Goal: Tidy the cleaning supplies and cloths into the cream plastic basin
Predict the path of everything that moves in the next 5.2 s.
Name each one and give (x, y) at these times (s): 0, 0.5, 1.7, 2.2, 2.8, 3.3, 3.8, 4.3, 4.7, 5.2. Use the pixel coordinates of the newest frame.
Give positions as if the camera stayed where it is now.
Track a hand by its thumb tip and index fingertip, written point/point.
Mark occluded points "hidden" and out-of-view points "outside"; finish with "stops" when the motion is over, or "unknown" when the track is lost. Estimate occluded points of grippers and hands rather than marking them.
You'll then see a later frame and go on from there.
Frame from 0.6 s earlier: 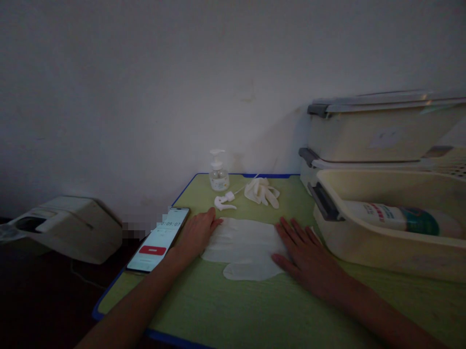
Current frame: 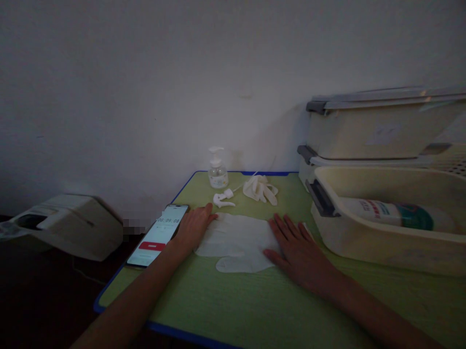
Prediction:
white disposable glove: (242, 241) (256, 245) (262, 245) (253, 254) stops
white disposable glove: (260, 189) (260, 189) (260, 189) (260, 189) (261, 195) (273, 210) (279, 210) (274, 222) (271, 220) (263, 218)
left hand: (215, 215)/(210, 215) (240, 230)/(245, 221) (252, 258)/(252, 225) (251, 200)/(251, 183) (259, 176)/(260, 178) (272, 218)/(261, 215) (268, 233)/(270, 224) (261, 214)/(261, 201) (254, 208)/(252, 196) (227, 193)/(231, 183)

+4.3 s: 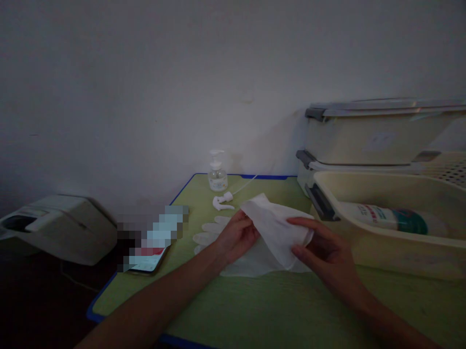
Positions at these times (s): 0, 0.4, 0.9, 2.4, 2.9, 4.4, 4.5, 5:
white disposable glove: (274, 226) (271, 224) (262, 222) (253, 223) (251, 250) (251, 245) stops
left hand: (261, 218)/(262, 204) (255, 211)/(252, 199) (227, 196)/(231, 186) (214, 205)/(222, 190) (190, 252)/(231, 222) (225, 224)/(231, 215) stops
right hand: (289, 244)/(286, 222) (288, 237)/(288, 211) (297, 239)/(289, 210) (300, 237)/(287, 211) (299, 247)/(280, 224) (301, 245)/(288, 223) stops

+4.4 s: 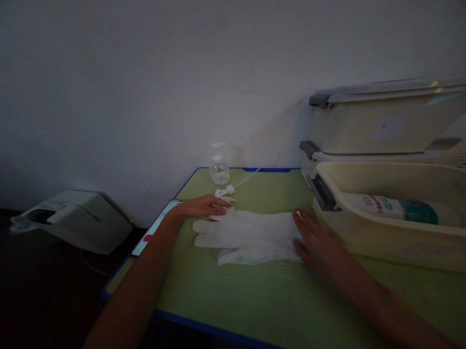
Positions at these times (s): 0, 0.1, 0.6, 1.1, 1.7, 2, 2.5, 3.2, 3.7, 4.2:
white disposable glove: (252, 236) (251, 236) (251, 235) (252, 235) (263, 243) (240, 225) (243, 225) (248, 227) (250, 231) (254, 233)
left hand: (226, 216)/(232, 207) (227, 215)/(232, 208) (227, 218)/(235, 208) (224, 211)/(228, 208) (268, 229)/(273, 219) (282, 249)/(286, 227) (285, 249)/(296, 235) (318, 258)/(315, 244) (309, 240)/(312, 238) (314, 241)/(316, 229)
right hand: (302, 236)/(289, 215) (300, 235)/(290, 215) (300, 235)/(292, 215) (300, 229)/(289, 212) (308, 228)/(293, 213) (316, 236)/(292, 218) (312, 242)/(307, 246) (320, 254)/(302, 248) (320, 254)/(303, 247) (318, 254)/(305, 253)

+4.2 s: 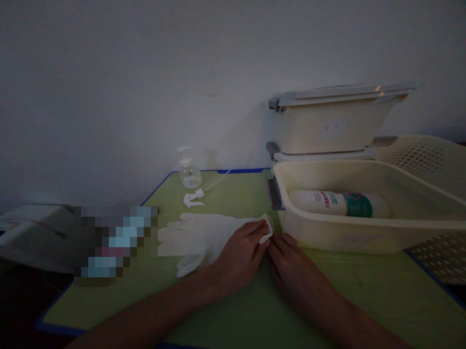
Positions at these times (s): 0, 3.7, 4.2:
left hand: (267, 239)/(273, 226) (288, 299)/(283, 240) (288, 288)/(286, 241)
right hand: (272, 251)/(262, 251) (294, 266)/(286, 275) (246, 238)/(242, 216)

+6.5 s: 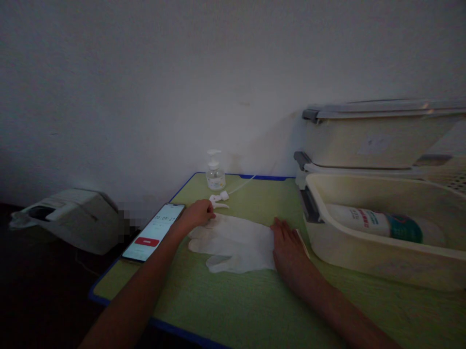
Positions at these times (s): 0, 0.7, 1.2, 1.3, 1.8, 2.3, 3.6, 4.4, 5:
left hand: (211, 215)/(210, 215) (210, 214)/(209, 214) (200, 223)/(199, 221) (199, 223)/(198, 221) (197, 220)/(200, 219) (197, 219)/(200, 217) (191, 229)/(189, 233) (190, 229)/(190, 226) (190, 243)/(188, 246)
right hand: (286, 243)/(270, 226) (262, 248)/(264, 225) stops

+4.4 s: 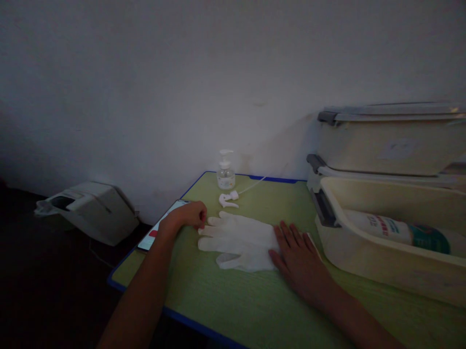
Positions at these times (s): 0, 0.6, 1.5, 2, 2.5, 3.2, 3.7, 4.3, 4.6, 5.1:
left hand: (200, 226)/(201, 223) (201, 239)/(198, 242) (201, 236)/(198, 237) (223, 268)/(228, 264) (219, 257)/(225, 263) (220, 254)/(224, 264) (220, 257)/(218, 259) (224, 250)/(218, 256) stops

